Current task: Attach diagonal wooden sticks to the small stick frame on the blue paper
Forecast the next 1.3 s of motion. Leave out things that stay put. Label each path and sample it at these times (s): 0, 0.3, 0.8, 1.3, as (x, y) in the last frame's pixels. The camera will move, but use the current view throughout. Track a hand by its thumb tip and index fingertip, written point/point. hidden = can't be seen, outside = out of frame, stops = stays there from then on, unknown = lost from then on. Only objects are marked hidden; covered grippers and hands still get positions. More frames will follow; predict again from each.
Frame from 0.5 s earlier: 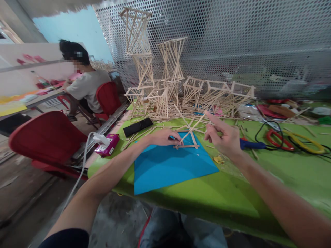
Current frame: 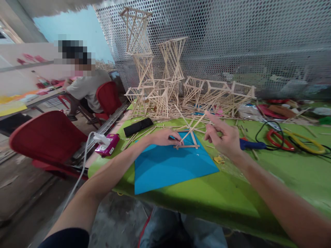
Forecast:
right hand: (208, 127)/(203, 112) (207, 127)/(203, 113) (207, 127)/(202, 112) (209, 126)/(209, 107)

